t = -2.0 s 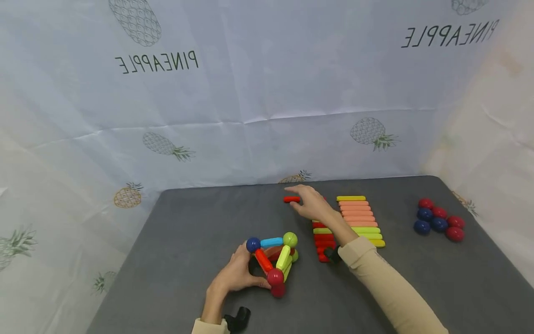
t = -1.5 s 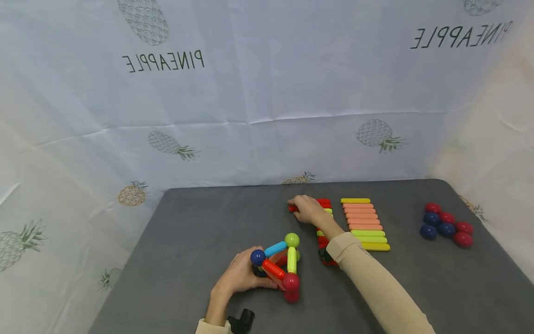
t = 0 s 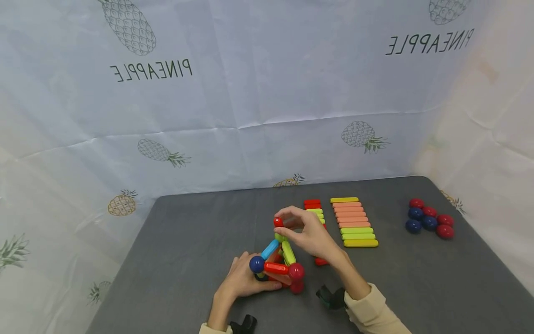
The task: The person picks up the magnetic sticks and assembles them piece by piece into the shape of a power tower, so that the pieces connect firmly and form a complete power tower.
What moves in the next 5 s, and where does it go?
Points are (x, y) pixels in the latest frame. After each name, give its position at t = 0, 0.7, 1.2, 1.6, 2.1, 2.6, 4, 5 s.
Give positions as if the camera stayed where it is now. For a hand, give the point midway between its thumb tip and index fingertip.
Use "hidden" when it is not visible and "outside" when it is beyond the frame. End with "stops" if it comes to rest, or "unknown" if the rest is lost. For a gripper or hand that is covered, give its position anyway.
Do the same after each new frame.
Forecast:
short red magnetic stick: (279, 225) (281, 224) (281, 225) (280, 224) (280, 225) (277, 221) (265, 231) (255, 248)
short red magnetic stick: (321, 262) (321, 262) (321, 262) (324, 261) (323, 263) (315, 242) (303, 246) (292, 231)
left hand: (276, 281) (276, 280) (276, 279) (276, 280) (276, 279) (271, 281) (267, 252) (272, 265)
right hand: (275, 229) (278, 228) (316, 247) (324, 270) (323, 270) (314, 245) (302, 254) (317, 247)

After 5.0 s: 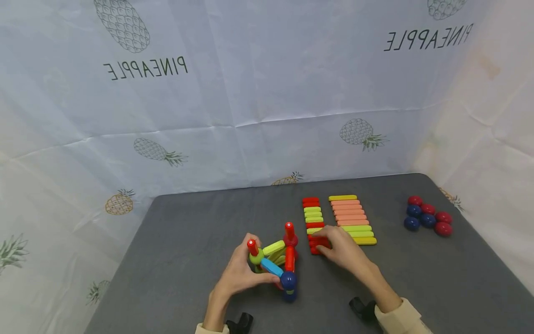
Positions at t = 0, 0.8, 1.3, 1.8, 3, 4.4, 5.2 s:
multicolored magnetic stick-and-ball tower: (278, 264) (279, 258) (280, 257) (280, 256) stops
short red magnetic stick: (290, 230) (282, 222) stops
short red magnetic stick: (316, 250) (316, 251) (310, 236) (298, 257) (300, 256) (299, 256) (303, 249)
dark blue magnetic ball: (411, 224) (411, 224) (411, 224) (411, 224) (409, 216) (316, 193) (282, 206)
left hand: (270, 264) (280, 255) (282, 253) stops
right hand: (315, 246) (317, 256) (307, 243) (296, 263) (398, 214) (314, 195) (278, 210)

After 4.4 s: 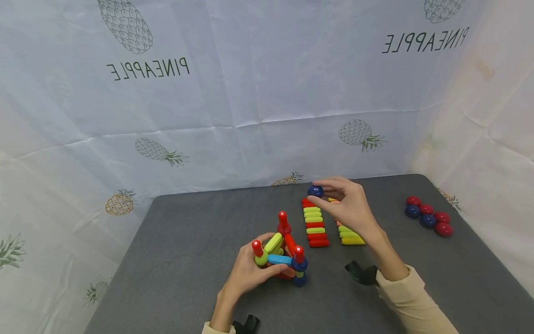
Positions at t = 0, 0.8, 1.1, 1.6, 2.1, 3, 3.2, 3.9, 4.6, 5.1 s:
short red magnetic stick: (257, 249) (261, 247) (261, 248) (261, 248) (261, 248) (261, 248) (261, 248) (262, 249) (270, 252) (273, 261)
short red magnetic stick: (283, 219) (283, 220) (283, 219) (283, 218) (283, 218) (283, 218) (283, 218) (283, 219) (276, 218) (267, 225)
short red magnetic stick: (299, 254) (302, 247) (302, 248) (302, 248) (302, 249) (303, 248) (302, 249) (304, 248) (307, 236) (303, 234)
dark blue magnetic ball: (315, 192) (282, 205) (282, 206) (281, 205) (283, 206) (283, 206) (283, 206) (283, 206) (274, 205) (264, 212)
dark blue magnetic ball: (428, 221) (428, 221) (428, 221) (428, 221) (427, 221) (425, 222) (425, 223) (423, 226) (375, 211) (319, 218)
right hand: (314, 194) (278, 209) (279, 211) (288, 208) (390, 212) (421, 224) (425, 224) (429, 229) (371, 215) (313, 224)

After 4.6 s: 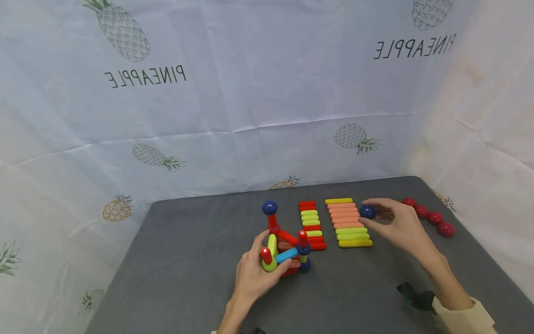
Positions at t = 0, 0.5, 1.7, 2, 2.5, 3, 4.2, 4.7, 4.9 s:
multicolored magnetic stick-and-ball tower: (285, 251) (281, 253) (282, 261) (283, 262) (278, 256) stops
short red magnetic stick: (266, 255) (270, 264) (278, 270) (282, 273) (295, 252) (297, 244) stops
short red magnetic stick: (272, 221) (263, 228) (263, 235) (261, 239) (255, 247) (255, 249) stops
short red magnetic stick: (303, 238) (299, 236) (301, 239) (300, 239) (280, 221) (274, 218) stops
dark blue magnetic ball: (270, 208) (260, 215) (260, 221) (258, 225) (250, 235) (250, 237) stops
dark blue magnetic ball: (368, 212) (312, 220) (299, 226) (299, 225) (278, 209) (272, 206) stops
dark blue magnetic ball: (406, 212) (406, 212) (406, 212) (406, 212) (400, 212) (395, 207) (298, 235) stops
left hand: (281, 248) (277, 248) (270, 243) (271, 249) (266, 256) (267, 256) (271, 258) (262, 254) (262, 253)
right hand: (366, 217) (308, 226) (309, 232) (345, 219) (398, 211) (392, 207) (294, 242) (331, 235) (348, 248)

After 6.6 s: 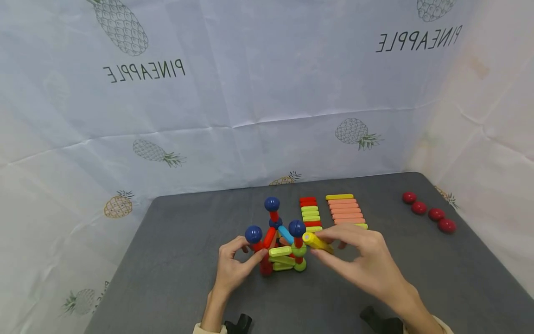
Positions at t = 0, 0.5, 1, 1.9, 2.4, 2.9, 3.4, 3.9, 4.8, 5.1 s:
short red magnetic stick: (298, 242) hidden hidden hidden hidden (295, 243) (272, 262) (267, 260) (262, 263) (262, 258)
short red magnetic stick: (258, 247) (256, 246) (257, 247) (257, 245) (259, 248) (256, 245) (250, 233) (247, 230) (270, 224) (274, 221)
short red magnetic stick: (274, 215) (273, 215) (274, 216) (274, 215) (274, 216) (276, 214) (287, 226) (285, 225) (298, 244) (300, 244)
dark blue magnetic ball: (254, 235) (253, 234) (254, 235) (254, 233) (255, 235) (252, 231) (248, 218) (246, 215) (264, 212) (268, 209)
dark blue magnetic ball: (272, 204) (272, 204) (272, 204) (272, 204) (271, 204) (273, 203) (285, 214) (283, 212) (296, 230) (298, 230)
dark blue magnetic ball: (297, 228) (297, 227) (297, 228) (297, 228) (297, 228) (294, 230) (268, 249) (264, 246) (259, 250) (259, 245)
long yellow magnetic stick: (318, 243) (278, 249) (273, 245) (271, 242) (271, 240) (275, 240) (257, 235) (254, 231) (265, 232) (267, 228)
long lime-green magnetic stick: (353, 233) (353, 233) (353, 233) (353, 233) (353, 233) (353, 233) (353, 233) (344, 233) (341, 229) (344, 217)
left hand: (262, 251) (262, 251) (262, 251) (262, 249) (264, 251) (268, 252) (250, 237) (258, 244) (265, 250) (263, 251)
right hand: (315, 251) (273, 258) (269, 254) (270, 251) (271, 250) (283, 260) (337, 228) (347, 243) (343, 236) (345, 223)

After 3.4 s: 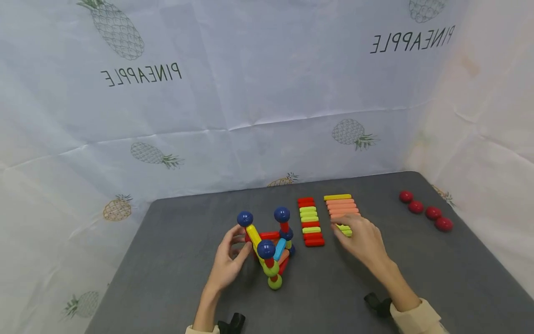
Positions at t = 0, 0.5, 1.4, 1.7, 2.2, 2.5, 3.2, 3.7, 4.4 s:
short red magnetic stick: (270, 263) (265, 261) (260, 264) (259, 259) (258, 254) stops
short red magnetic stick: (248, 234) (245, 231) (268, 225) (271, 221) stops
short red magnetic stick: (285, 226) (282, 226) (296, 244) (297, 244) (295, 242) hidden hidden hidden (295, 239)
dark blue magnetic ball: (245, 219) (243, 216) (261, 213) (265, 209) stops
dark blue magnetic ball: (282, 214) (280, 213) (293, 231) (295, 231) stops
dark blue magnetic ball: (266, 250) (262, 247) (257, 251) (256, 246) (255, 242) stops
long yellow magnetic stick: (255, 236) (252, 232) (262, 233) (264, 229) stops
long lime-green magnetic stick: (347, 233) (342, 234) (338, 230) (337, 217) (296, 229) (270, 245) (262, 243) (261, 241) (274, 243)
left hand: (248, 238) (255, 245) (263, 250) (261, 251) (261, 258) (260, 258) (259, 258) (260, 258) (257, 254)
right hand: (334, 228) (344, 243) (340, 236) (341, 223) (306, 238) (276, 253) (271, 254) (266, 251) (303, 250)

